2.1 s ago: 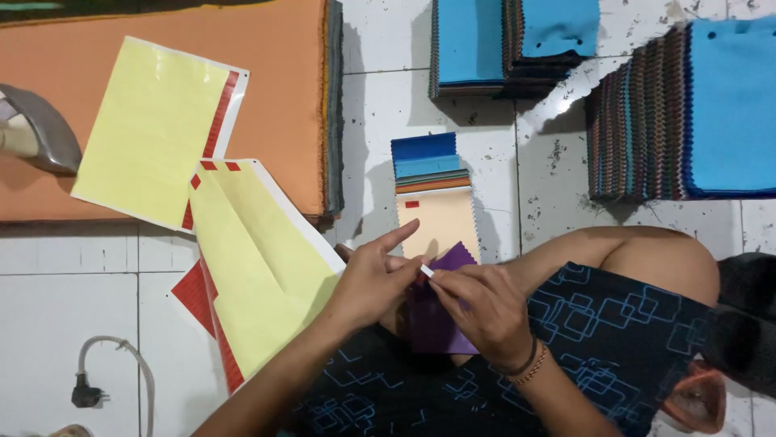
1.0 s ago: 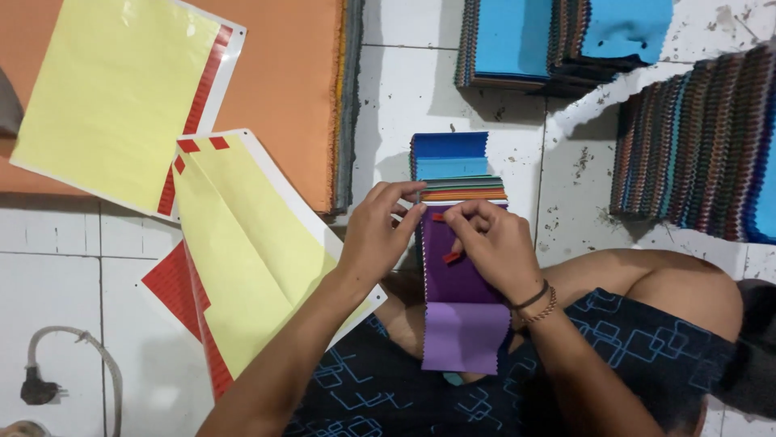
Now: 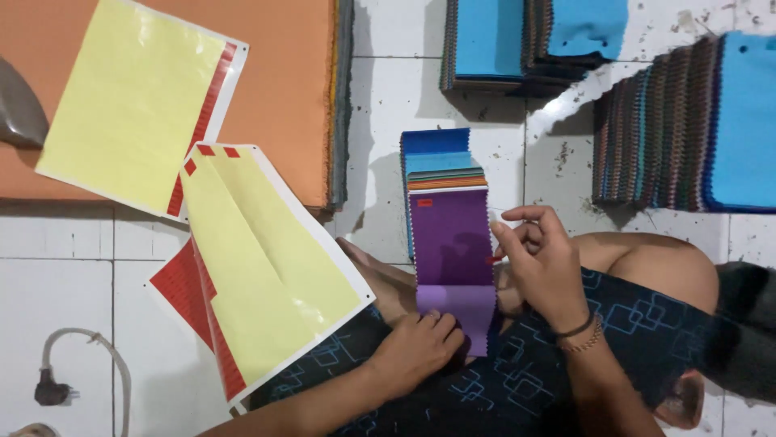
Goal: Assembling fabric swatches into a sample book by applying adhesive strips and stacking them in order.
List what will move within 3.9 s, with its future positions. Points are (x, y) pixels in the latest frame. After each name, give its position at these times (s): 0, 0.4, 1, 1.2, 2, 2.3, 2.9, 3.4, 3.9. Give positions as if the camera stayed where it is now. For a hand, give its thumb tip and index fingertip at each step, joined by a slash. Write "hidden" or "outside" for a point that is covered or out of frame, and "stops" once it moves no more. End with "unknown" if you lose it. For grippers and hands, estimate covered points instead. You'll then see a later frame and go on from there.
multicolored fabric swatch book: (451, 257) (454, 261) (467, 258) (469, 253) (453, 252) (450, 250) (443, 256) (452, 255) (453, 255)
small red sticker: hidden hidden (451, 295) (454, 285) (463, 251) (430, 206) stops
left hand: (439, 343)/(452, 337) (447, 343)/(456, 330) (460, 276)/(464, 257) (456, 270)/(444, 228) (424, 200)/(436, 166) (397, 191)/(405, 166) (415, 237)/(418, 200) (456, 350)/(447, 348) (445, 343)/(448, 343)
right hand: (497, 229)/(505, 221) (524, 269)/(531, 255) (474, 305)/(474, 284) (456, 296)/(463, 277) (471, 245)/(480, 230) (440, 205)/(452, 184) (432, 203)/(443, 187) (478, 200)/(494, 184) (517, 247)/(530, 229)

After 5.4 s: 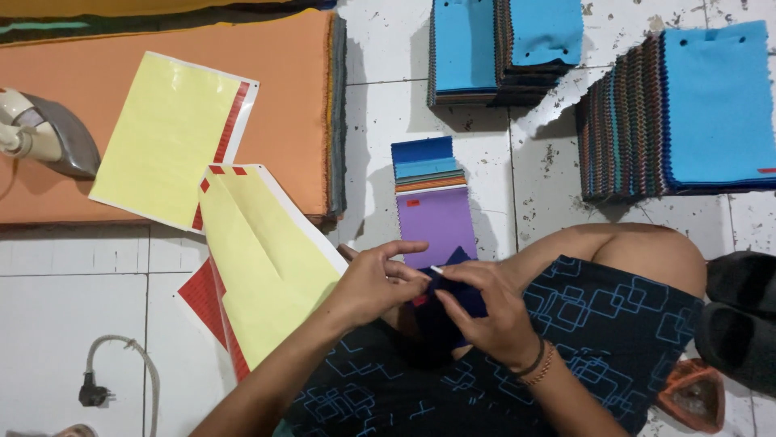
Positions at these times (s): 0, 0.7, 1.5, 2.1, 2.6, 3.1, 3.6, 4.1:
small red sticker: (420, 300) (420, 300) (420, 300) (419, 269) (412, 232) (408, 204) stops
left hand: (429, 284)/(428, 246) (433, 288)/(436, 260) (424, 248)/(423, 221) (427, 242)/(423, 212) (414, 190)/(415, 165) (393, 192)/(390, 171) (401, 237)/(401, 200) (447, 345)/(441, 329)
right hand: (436, 297)/(447, 272) (449, 306)/(448, 291) (450, 358)/(440, 336) (424, 274)/(434, 258) (444, 256)/(447, 245) (417, 202)/(419, 204) (416, 203)/(418, 205) (450, 200)/(463, 197)

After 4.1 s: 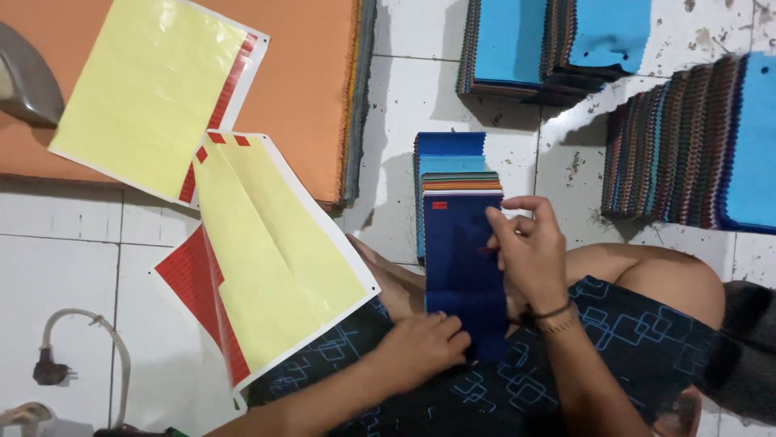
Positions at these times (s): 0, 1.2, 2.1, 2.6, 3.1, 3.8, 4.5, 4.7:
multicolored fabric swatch book: (463, 262) (477, 267) (480, 264) (465, 261) (458, 260) (461, 264) (458, 257) (459, 258)
left hand: (462, 359)/(458, 343) (466, 309)/(460, 308) (473, 241)/(473, 236) (428, 203)/(430, 177) (418, 246)/(417, 204) (442, 262)/(440, 221) (452, 343)/(461, 330) (454, 349)/(452, 346)
right hand: (493, 212)/(504, 209) (500, 318)/(497, 302) (476, 311)/(480, 300) (465, 232)/(483, 213) (446, 205)/(457, 186) (459, 198)/(472, 174) (523, 276)/(534, 259) (519, 286)/(527, 270)

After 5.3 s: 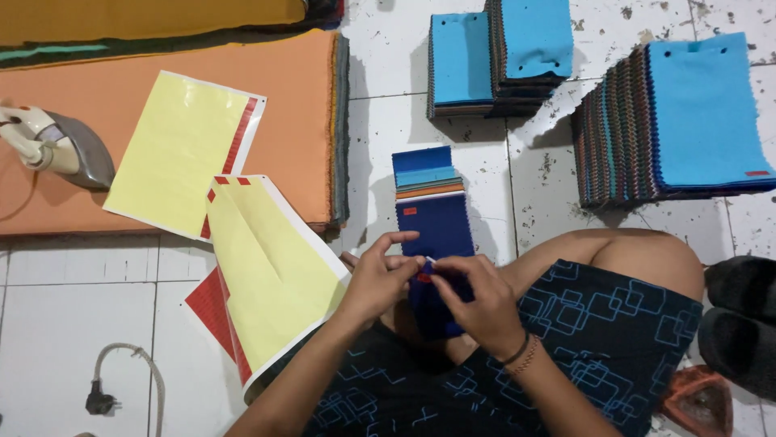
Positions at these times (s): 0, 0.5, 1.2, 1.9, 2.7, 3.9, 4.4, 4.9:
left hand: (422, 263)/(418, 237) (415, 247)/(412, 225) (394, 201)/(400, 179) (400, 239)/(396, 207) (435, 332)/(441, 327) (407, 227)/(404, 223) (421, 267)/(417, 239) (418, 249)/(422, 251)
right hand: (432, 277)/(435, 263) (421, 269)/(427, 255) (422, 211)/(424, 212) (416, 205)/(418, 209) (467, 206)/(477, 209) (467, 246)/(472, 240) (456, 262)/(456, 242) (441, 266)/(439, 255)

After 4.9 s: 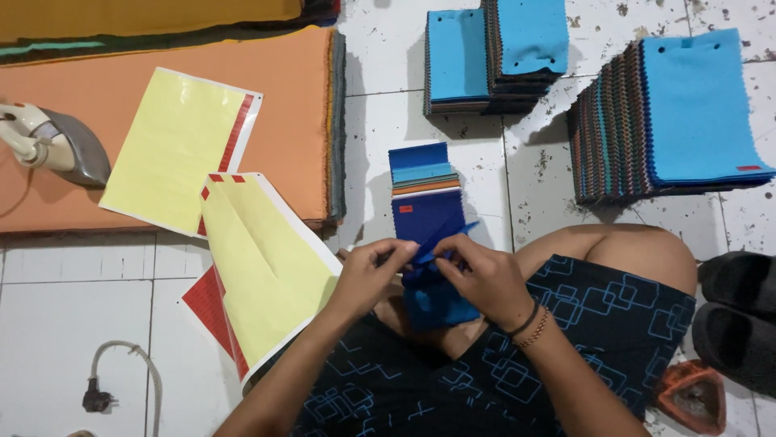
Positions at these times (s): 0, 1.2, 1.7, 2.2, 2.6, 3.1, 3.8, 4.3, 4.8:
multicolored fabric swatch book: (432, 249) (427, 261) (422, 258) (421, 261) (423, 261) (430, 263) (434, 265) (432, 251) (428, 245)
left hand: (414, 245)/(419, 247) (394, 219)/(396, 202) (379, 212)/(370, 185) (392, 240)/(377, 206) (401, 240)/(390, 210) (403, 244)/(394, 215) (426, 333)/(399, 288) (405, 276)/(404, 256) (390, 253)/(375, 230)
right hand: (438, 261)/(435, 250) (439, 269)/(441, 254) (414, 215)/(421, 201) (402, 207)/(410, 192) (400, 208)/(409, 194) (414, 211)/(420, 171) (458, 317)/(485, 263) (461, 260)/(465, 231) (467, 241)/(472, 215)

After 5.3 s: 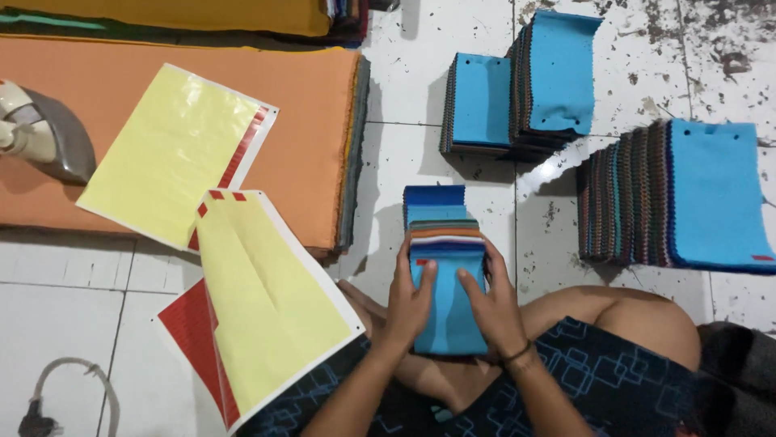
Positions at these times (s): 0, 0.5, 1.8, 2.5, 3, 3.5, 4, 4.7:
multicolored fabric swatch book: (449, 289) (450, 282) (454, 278) (455, 291) (451, 313) (468, 319) (471, 315) outside
left hand: (434, 259)/(407, 233) (429, 270)/(419, 245) (435, 274)/(423, 246) (434, 259)/(406, 223) (431, 306)/(404, 257) (463, 322)/(418, 250) (449, 323)/(414, 283) outside/(732, 104)
right hand: (456, 266)/(479, 234) (467, 268)/(478, 246) (479, 279)/(466, 257) (432, 258)/(431, 211) (464, 303)/(430, 249) (455, 299)/(444, 271) (533, 368)/(541, 326) outside

